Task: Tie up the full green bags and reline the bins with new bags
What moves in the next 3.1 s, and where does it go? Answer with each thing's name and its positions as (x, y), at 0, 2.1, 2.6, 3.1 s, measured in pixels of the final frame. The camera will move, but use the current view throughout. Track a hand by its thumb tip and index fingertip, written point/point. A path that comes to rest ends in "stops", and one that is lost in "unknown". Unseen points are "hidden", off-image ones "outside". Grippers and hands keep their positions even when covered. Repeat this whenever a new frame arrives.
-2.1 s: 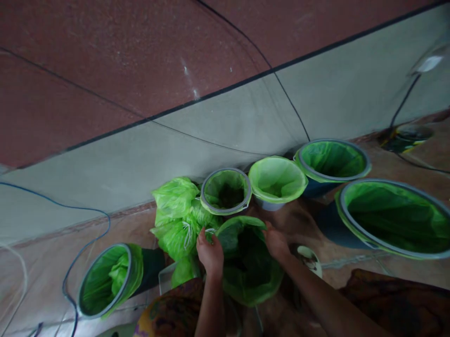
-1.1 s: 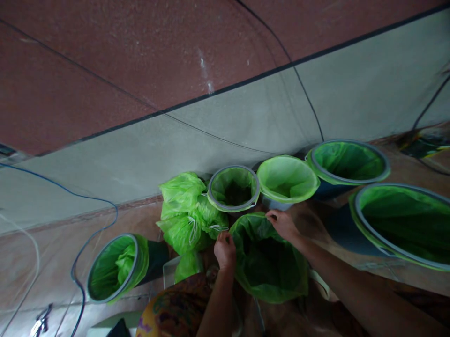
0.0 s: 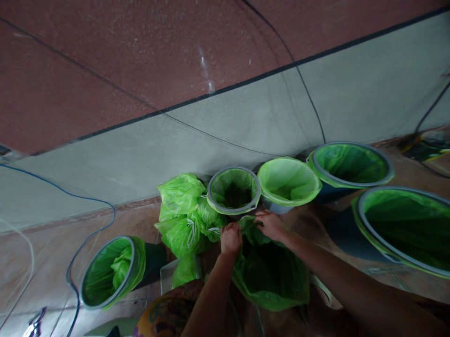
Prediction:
left hand: (239, 232)/(242, 232) (231, 236)/(231, 234) (233, 235)/(223, 229) (231, 239)/(230, 237)
right hand: (259, 225)/(254, 226) (275, 224)/(274, 219) (273, 222)/(274, 211) (269, 223)/(268, 223)

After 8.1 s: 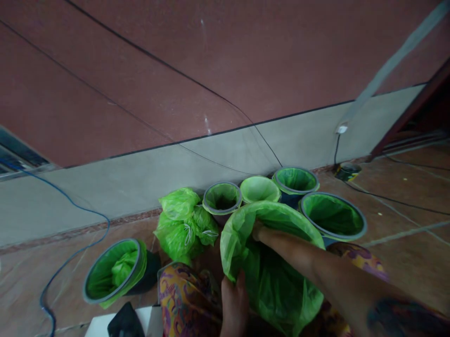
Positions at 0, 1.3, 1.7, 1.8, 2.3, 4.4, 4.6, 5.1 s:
green bin liner: (274, 262) (270, 256) (259, 256) (257, 256) (248, 256) stops
blue plastic bin: (273, 267) (267, 259) (257, 259) (256, 259) (247, 259) stops
grey bin rim ring: (222, 198) (222, 198) (222, 198) (222, 198) (222, 198) (220, 196) (233, 232) (249, 249)

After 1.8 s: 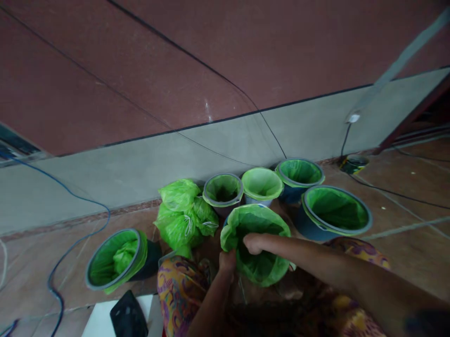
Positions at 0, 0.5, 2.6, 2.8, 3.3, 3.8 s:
green bin liner: (257, 249) (248, 248) stops
grey bin rim ring: (223, 190) (223, 190) (220, 188) (234, 225) (249, 242) (247, 245)

